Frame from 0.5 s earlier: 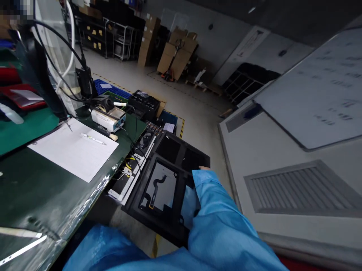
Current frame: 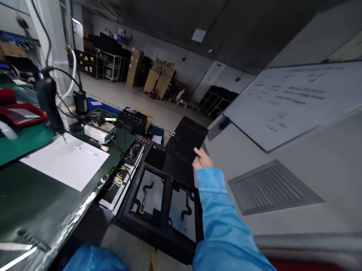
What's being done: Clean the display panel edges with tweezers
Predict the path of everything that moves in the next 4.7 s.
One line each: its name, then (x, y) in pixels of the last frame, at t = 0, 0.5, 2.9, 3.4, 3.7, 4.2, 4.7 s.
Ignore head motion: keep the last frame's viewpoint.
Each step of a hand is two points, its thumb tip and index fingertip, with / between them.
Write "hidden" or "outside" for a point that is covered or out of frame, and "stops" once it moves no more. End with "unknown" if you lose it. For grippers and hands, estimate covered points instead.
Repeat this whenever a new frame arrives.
display panel with protective film and flex cable: (186, 141) outside hidden hidden hidden hidden hidden
right hand: (190, 145)/(189, 144) outside/(9, 251) unknown

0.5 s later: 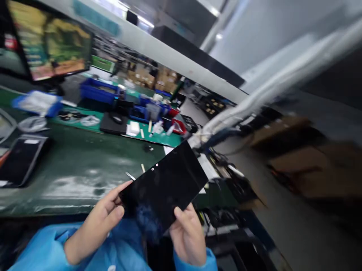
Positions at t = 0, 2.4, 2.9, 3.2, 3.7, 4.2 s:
display panel with protective film and flex cable: (164, 191) (112, 185) (111, 187) (116, 167) hidden hidden
left hand: (123, 203)/(133, 182) (69, 176)/(69, 183) (68, 177)/(67, 184) (58, 153)/(60, 160) unknown

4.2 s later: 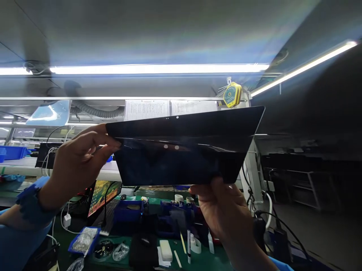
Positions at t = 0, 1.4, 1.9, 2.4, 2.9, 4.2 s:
display panel with protective film and flex cable: (182, 149) outside outside outside outside outside
left hand: (112, 143)/(115, 145) outside outside unknown

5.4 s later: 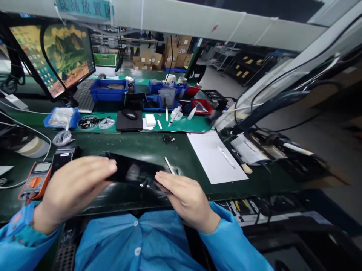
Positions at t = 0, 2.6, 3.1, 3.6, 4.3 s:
display panel with protective film and flex cable: (137, 173) (127, 202) (131, 204) (130, 202) (129, 202)
left hand: (106, 176)/(113, 164) (129, 195)/(120, 192) (129, 192)/(123, 190) (126, 191)/(124, 188) (126, 191)/(124, 186)
right hand: (165, 186)/(151, 180) (154, 198)/(148, 195) (156, 198)/(150, 197) (155, 198)/(151, 198) (153, 195)/(148, 199)

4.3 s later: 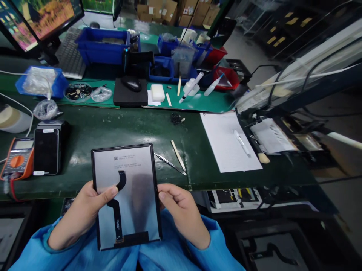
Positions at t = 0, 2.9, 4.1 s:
display panel with protective film and flex cable: (126, 196) (123, 189) (125, 190)
left hand: (122, 183)/(122, 173) (125, 197)/(121, 198) (126, 202)/(126, 202)
right hand: (158, 190)/(150, 191) (161, 193)/(158, 197) (166, 192)/(165, 197)

